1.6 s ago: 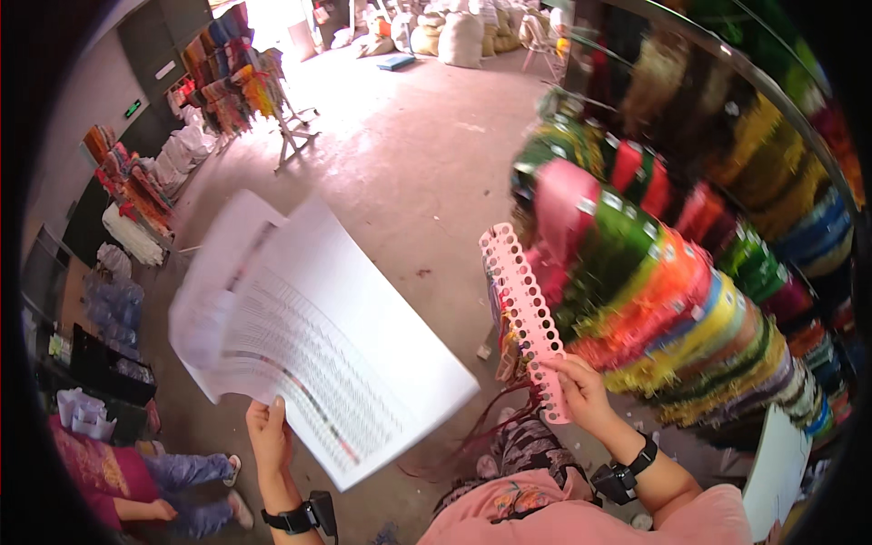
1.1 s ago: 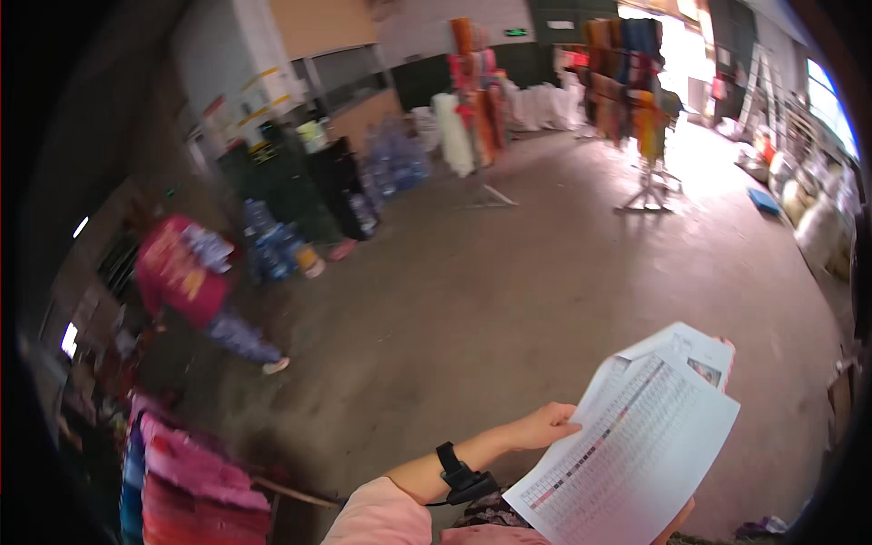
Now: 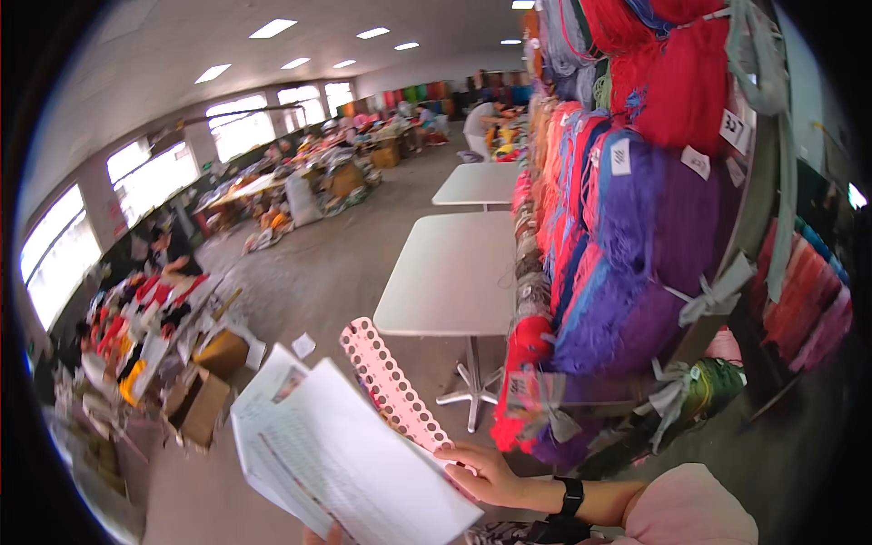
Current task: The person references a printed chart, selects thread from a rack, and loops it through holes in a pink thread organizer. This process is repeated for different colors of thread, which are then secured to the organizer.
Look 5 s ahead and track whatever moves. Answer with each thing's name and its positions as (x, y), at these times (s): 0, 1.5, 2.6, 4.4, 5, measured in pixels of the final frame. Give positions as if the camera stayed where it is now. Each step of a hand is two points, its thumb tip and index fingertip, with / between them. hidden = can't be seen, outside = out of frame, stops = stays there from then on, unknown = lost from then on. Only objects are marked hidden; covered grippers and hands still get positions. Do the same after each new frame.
printed chart sheets: (352, 456) (442, 266) stops
pink thread organizer: (395, 388) (471, 268) (462, 268) stops
black thread strand: hidden hidden hidden (425, 188) (493, 271)
left hand: (334, 526)/(324, 511) (537, 92)/(537, 91) (350, 213)/(351, 214) (372, 275)/(377, 282) (441, 323)/(451, 327)
right hand: (451, 468)/(440, 455) (477, 323)/(482, 314) (487, 325)/(489, 318) (522, 95)/(518, 102) (467, 315)/(472, 309)

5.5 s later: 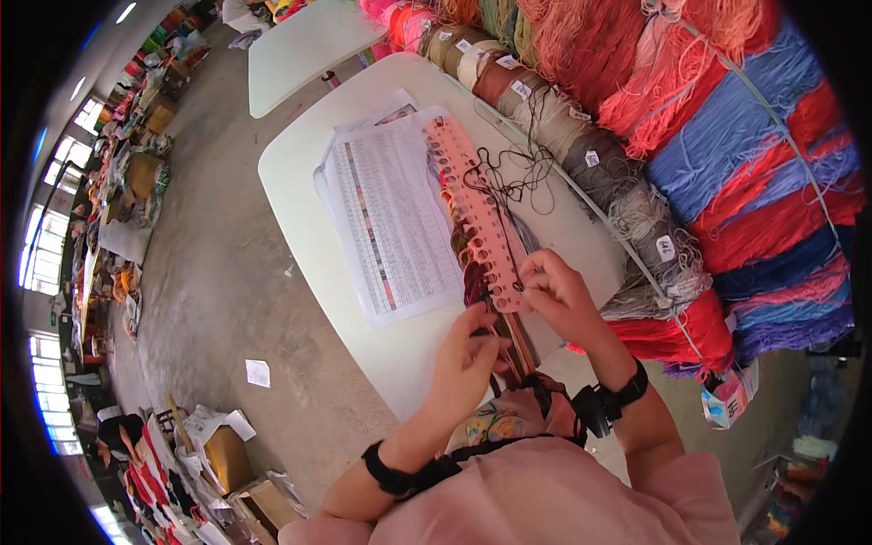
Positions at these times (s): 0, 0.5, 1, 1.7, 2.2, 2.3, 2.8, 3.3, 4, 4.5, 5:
pink thread organizer: (477, 214) (478, 211) (483, 202) (479, 201) (476, 204) (473, 204) (473, 204) (477, 216) (483, 218) (493, 212) (502, 222)
black thread strand: (507, 177) (508, 177) (512, 178) (509, 177) (511, 186) (512, 191) (353, 344) (405, 331) (405, 331) (405, 331) hidden
left hand: (497, 345)/(491, 312) (515, 339)/(513, 320) (502, 323)/(504, 299) (494, 292)/(501, 290) (507, 309)/(514, 293) (508, 315)/(508, 312) (229, 374)/(238, 380) (381, 296)/(385, 269) (388, 289)/(395, 261) (395, 284)/(401, 259) (396, 288)/(409, 269)
right hand: (528, 291)/(528, 277) (519, 294)/(518, 282) (521, 287)/(517, 276) (514, 287)/(507, 274) (528, 287)/(523, 280) (526, 291)/(521, 282) (507, 307)/(505, 287) (508, 335)/(502, 325) (505, 337)/(505, 331) (512, 326)/(515, 324) (522, 325)/(523, 312)

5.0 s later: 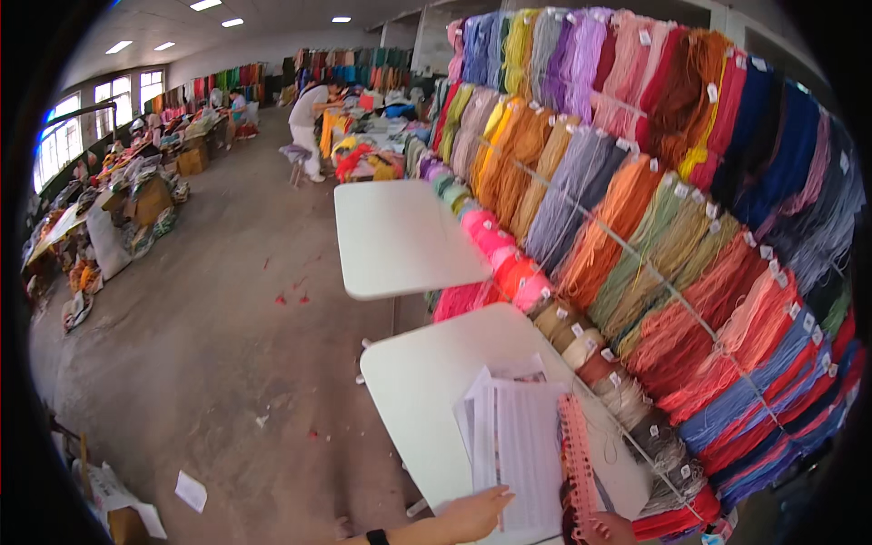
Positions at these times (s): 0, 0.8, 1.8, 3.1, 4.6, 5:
light blue thread strand: hidden hidden hidden (297, 325) (605, 522) (561, 544)
left hand: (501, 510)/(509, 495) (304, 265)/(312, 266) (496, 61)/(495, 56) (296, 318)/(293, 322) outside outside
right hand: (586, 529)/(588, 521) (391, 355)/(403, 335) (374, 275)/(384, 276) (288, 312)/(297, 323) unknown

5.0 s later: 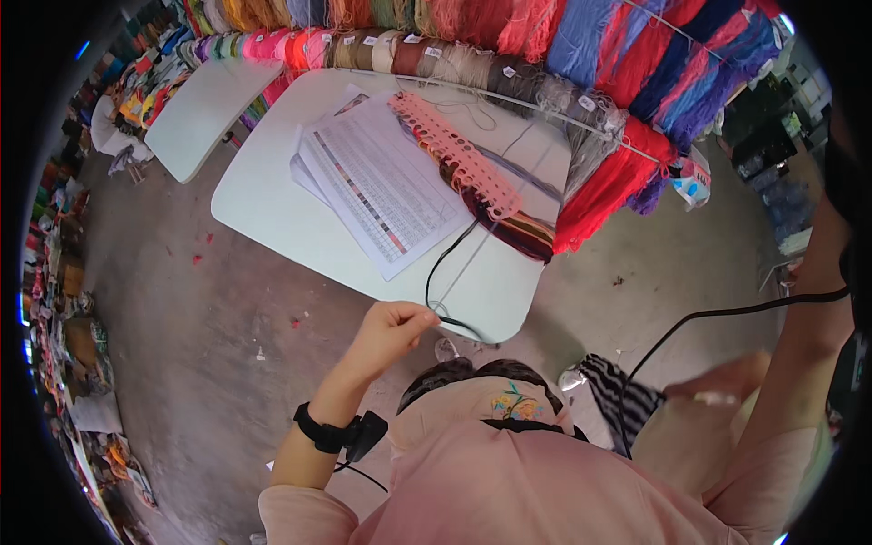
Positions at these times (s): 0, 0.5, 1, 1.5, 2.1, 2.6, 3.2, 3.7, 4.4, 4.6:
printed chart sheets: (383, 183) (383, 183) (383, 183) (383, 183) (383, 183) (383, 183) (383, 183) (407, 162) (370, 141) (362, 137)
pink thread organizer: (456, 154) (456, 154) (451, 153) (451, 150) (449, 153) (439, 155) (483, 165) (662, 151) (339, 187) (317, 206)
black thread strand: (433, 272) (433, 272) (433, 272) (433, 272) (433, 272) (433, 272) (505, 261) hidden hidden hidden
light blue thread strand: (484, 243) (493, 188) (500, 141) (500, 138) (511, 145) (364, 291) hidden hidden hidden hidden
left hand: (433, 316)/(439, 325) (431, 311)/(438, 306) (505, 234)/(500, 227) (498, 219)/(501, 217) (476, 216)/(485, 208) (200, 372)/(204, 364) (379, 247)/(372, 223) (430, 223)/(428, 181) (343, 181)/(345, 182) (352, 185)/(353, 185)

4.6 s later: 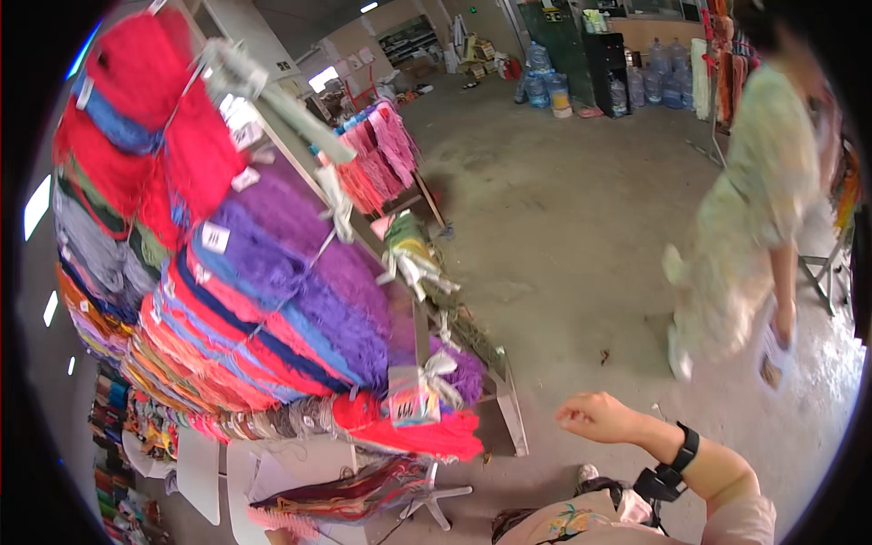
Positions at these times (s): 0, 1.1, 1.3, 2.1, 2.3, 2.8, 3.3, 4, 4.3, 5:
brown thread strand: hidden hidden hidden hidden hidden (267, 249) (282, 231) (282, 241) (282, 244) (315, 237)
left hand: (283, 511)/(284, 511) (326, 499)/(319, 498) (414, 346)/(411, 346) (472, 209)/(463, 216) (468, 224)/(460, 231) (408, 214)/(403, 220) (273, 230)/(275, 234) (274, 247)/(280, 246) (275, 247)/(281, 247) (383, 220)/(386, 220)
right hand: (567, 425)/(564, 420) (382, 218)/(380, 226) (349, 222)/(348, 230) (222, 289)/(219, 292) (221, 299)/(219, 302) (260, 242)/(260, 243) (283, 225)/(285, 230) (280, 234)/(286, 237) (282, 237)/(286, 242) (279, 241)/(273, 249)

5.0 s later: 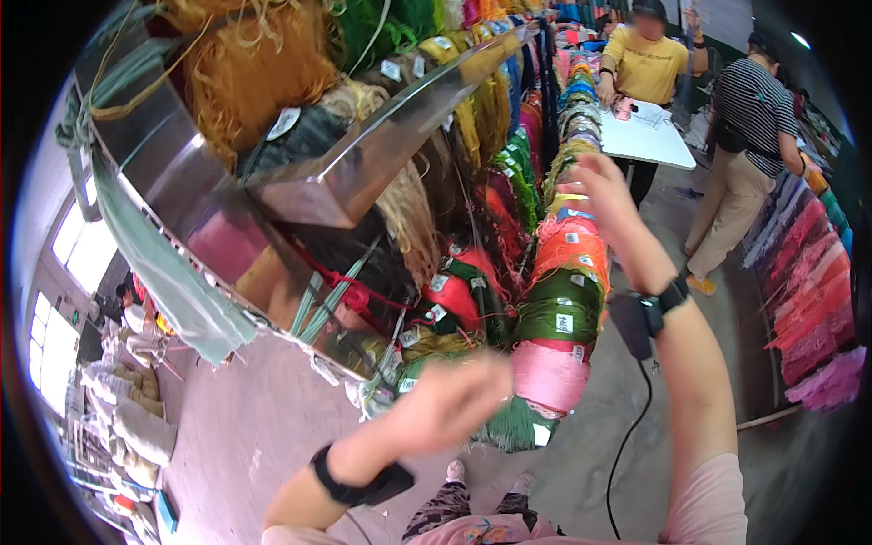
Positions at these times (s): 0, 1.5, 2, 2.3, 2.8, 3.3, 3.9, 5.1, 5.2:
pink thread organizer: hidden (349, 207) (349, 207) (349, 207) (349, 207) (363, 221) (341, 215) (350, 252) (349, 252)
black thread strand: hidden (319, 259) (319, 259) (319, 259) (319, 259) (319, 259) (309, 261) (356, 226) (356, 226)
light blue thread strand: hidden hidden hidden hidden (328, 253) (328, 253) (316, 250) (360, 245) (360, 245)
brown thread strand: (477, 252) (205, 275) (250, 207) (269, 204) (354, 238) (356, 251) (349, 240) (338, 236) (337, 236)
left hand: (490, 386)/(489, 390) (228, 338)/(233, 342) (273, 269)/(275, 272) (289, 254)/(293, 251) (350, 194)/(357, 198) (376, 183)/(375, 185) (352, 187)/(362, 185) (340, 231)/(340, 238) (338, 232)/(338, 240)
right hand: (572, 170)/(572, 162) (173, 225)/(169, 233) (210, 141)/(208, 144) (222, 118)/(225, 114) (352, 217)/(353, 217) (352, 238)/(354, 237) (345, 237)/(348, 237) (332, 239)/(336, 236) (332, 238)/(335, 237)

